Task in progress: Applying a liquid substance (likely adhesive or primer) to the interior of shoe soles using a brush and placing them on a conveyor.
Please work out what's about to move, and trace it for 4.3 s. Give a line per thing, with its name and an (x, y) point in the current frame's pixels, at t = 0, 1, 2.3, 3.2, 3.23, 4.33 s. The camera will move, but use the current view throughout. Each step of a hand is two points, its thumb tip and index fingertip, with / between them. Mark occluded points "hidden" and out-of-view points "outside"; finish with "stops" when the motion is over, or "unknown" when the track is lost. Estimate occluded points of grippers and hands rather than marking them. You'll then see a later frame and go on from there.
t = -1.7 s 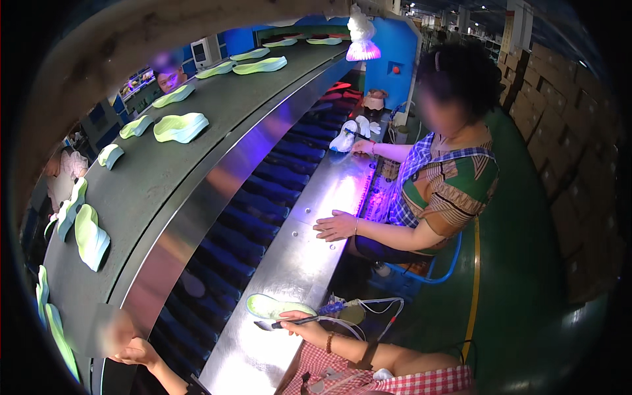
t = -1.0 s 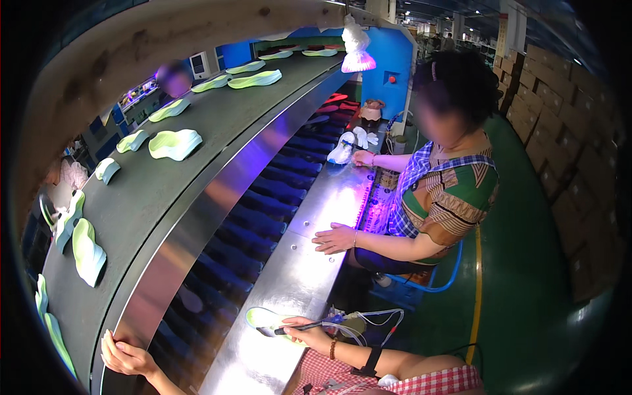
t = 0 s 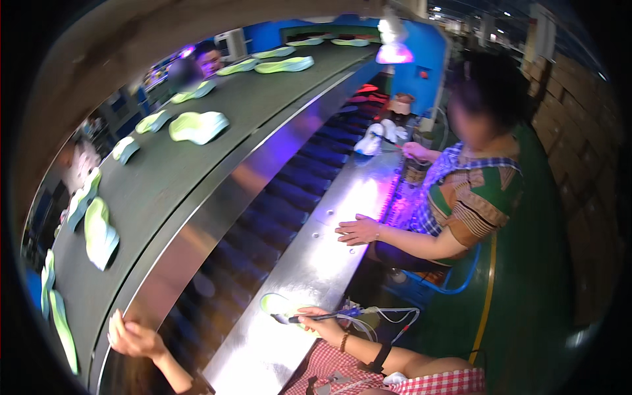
black-handled glue brush with tube: (304, 318) (316, 316) (310, 315) (303, 311) (304, 312) (309, 306)
right hand: (302, 320)/(299, 313) (313, 316)/(312, 309) (307, 316)/(305, 311) (297, 313)/(295, 308) (296, 313)/(294, 308) (306, 305)/(305, 300)

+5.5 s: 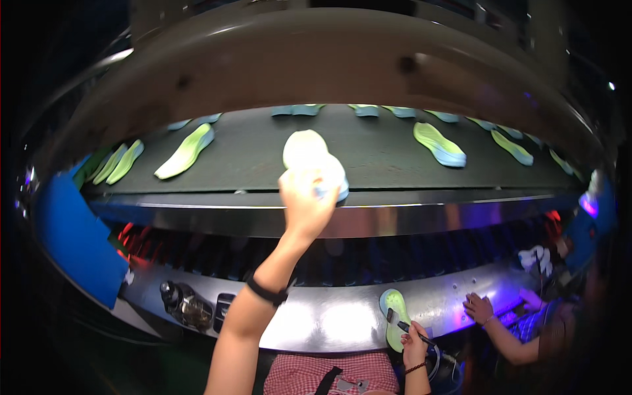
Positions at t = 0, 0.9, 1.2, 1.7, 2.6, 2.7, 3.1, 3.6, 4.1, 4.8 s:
black-handled glue brush with tube: (408, 329) (409, 327) (402, 331) (403, 330) (402, 330) (401, 331) (402, 329) (406, 329) (395, 316) (399, 300)
green and blue shoe sole: (314, 165) (341, 320) (319, 331) (318, 328) (317, 327) (319, 327) (321, 325) (321, 327) (363, 324) (374, 328)
left hand: (324, 186)/(315, 180) (328, 327)/(344, 320) (311, 330)/(324, 328) (309, 326)/(328, 326) (306, 326)/(326, 325) (309, 326)/(327, 325) (312, 325)/(330, 324) (312, 327)/(328, 325) (333, 306)/(369, 310) (349, 306)/(383, 310)
right hand: (411, 328)/(412, 323) (404, 328)/(405, 321) (399, 332)/(399, 326) (399, 330)/(399, 324) (397, 330)/(397, 325) (397, 331)/(397, 326) (397, 328)/(397, 324) (402, 328)/(402, 323) (392, 318)/(392, 310) (393, 301)/(394, 296)

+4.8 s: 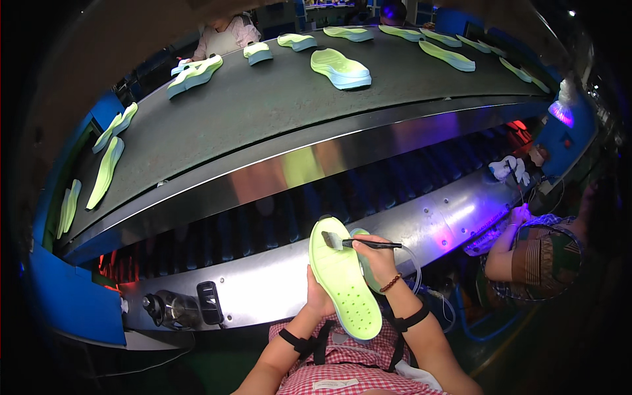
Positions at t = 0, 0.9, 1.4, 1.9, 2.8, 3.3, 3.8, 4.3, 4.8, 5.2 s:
black-handled glue brush with tube: (360, 243) (354, 289) (356, 291) (358, 294) (338, 290) (373, 266) (365, 271) (365, 283) (366, 284) (378, 303)
green and blue shoe sole: (344, 279) (326, 281) hidden hidden hidden (338, 263) (340, 266) (324, 253) (289, 238) (279, 235)
left hand: (310, 263)/(347, 257) (294, 267)/(319, 254) unknown
right hand: (354, 246)/(354, 240) (344, 294)/(340, 287) (398, 267)/(381, 262) (350, 291)/(344, 284) (330, 297)/(326, 289) (362, 272)/(358, 262) (352, 280)/(347, 271) (356, 287)/(349, 274) (362, 291)/(355, 281) (369, 305)/(361, 295)

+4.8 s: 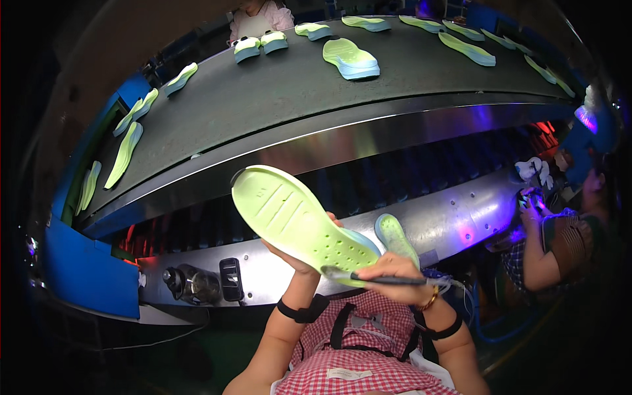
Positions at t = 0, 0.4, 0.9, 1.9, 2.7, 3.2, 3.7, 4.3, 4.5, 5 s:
black-handled glue brush with tube: (375, 278) (385, 298) (386, 292) (385, 302) (412, 272) (415, 266) (407, 262) (375, 274) (375, 274) (397, 268)
green and blue shoe sole: (303, 227) (293, 224) (296, 222) (381, 255) (364, 250) (350, 251) (332, 247) (333, 263) (333, 264) (357, 260)
left hand: (260, 237)/(308, 204) (247, 235)/(295, 198) (244, 233)/(299, 194) (326, 259)/(350, 260) (294, 252)/(325, 251) (281, 248)/(312, 246) (293, 240)/(318, 238) (309, 250)/(325, 239) (308, 248)/(323, 235) (320, 237)/(367, 233)
right hand: (370, 285)/(364, 274) (376, 300)/(369, 289) (377, 295)/(370, 285) (387, 309)/(374, 304) (411, 282)/(402, 273) (405, 277)/(398, 268) (402, 273)/(398, 259) (367, 281)/(363, 270) (367, 281)/(362, 272) (390, 274)/(388, 263)

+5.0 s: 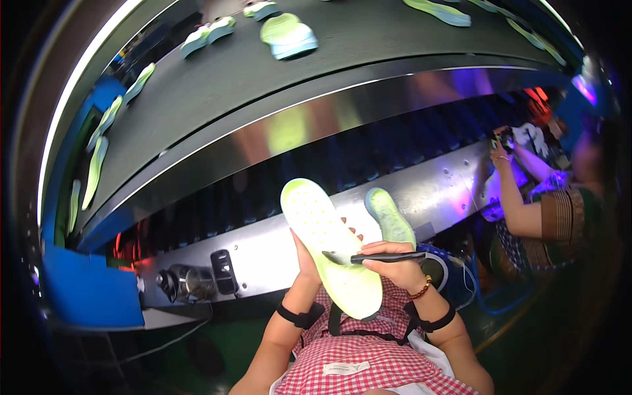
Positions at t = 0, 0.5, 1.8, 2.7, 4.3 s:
black-handled glue brush with tube: (373, 258) (354, 288) (363, 289) (360, 246) (379, 284)
green and blue shoe sole: (332, 249) (292, 238) (269, 230) (254, 192) (358, 241)
left hand: (290, 228)/(340, 218) (255, 236)/(285, 210) (224, 231)/(270, 191) (232, 244)/(281, 198) (316, 234)/(342, 236)
right hand: (366, 264)/(363, 252) (349, 287)/(343, 281) (359, 292)/(349, 284) (362, 260)/(355, 247) (383, 287)/(366, 287)

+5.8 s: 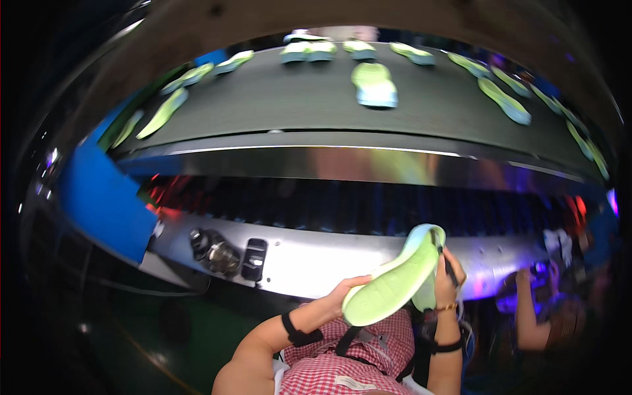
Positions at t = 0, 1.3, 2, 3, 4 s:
black-handled glue brush with tube: (446, 261) (421, 289) (418, 284) (428, 273) (409, 260)
green and blue shoe sole: (395, 279) (180, 104) stops
green and blue shoe sole: (374, 85) (374, 85) (374, 88) (391, 174) (387, 286)
left hand: (366, 277)/(384, 280) (379, 127)/(361, 92) (372, 117)/(364, 105) (338, 240)/(321, 201) (357, 260)/(397, 267)
right hand: (436, 261)/(439, 253) (420, 293)/(423, 284) (416, 288)/(417, 281) (425, 274)/(425, 267) (406, 262)/(405, 255)

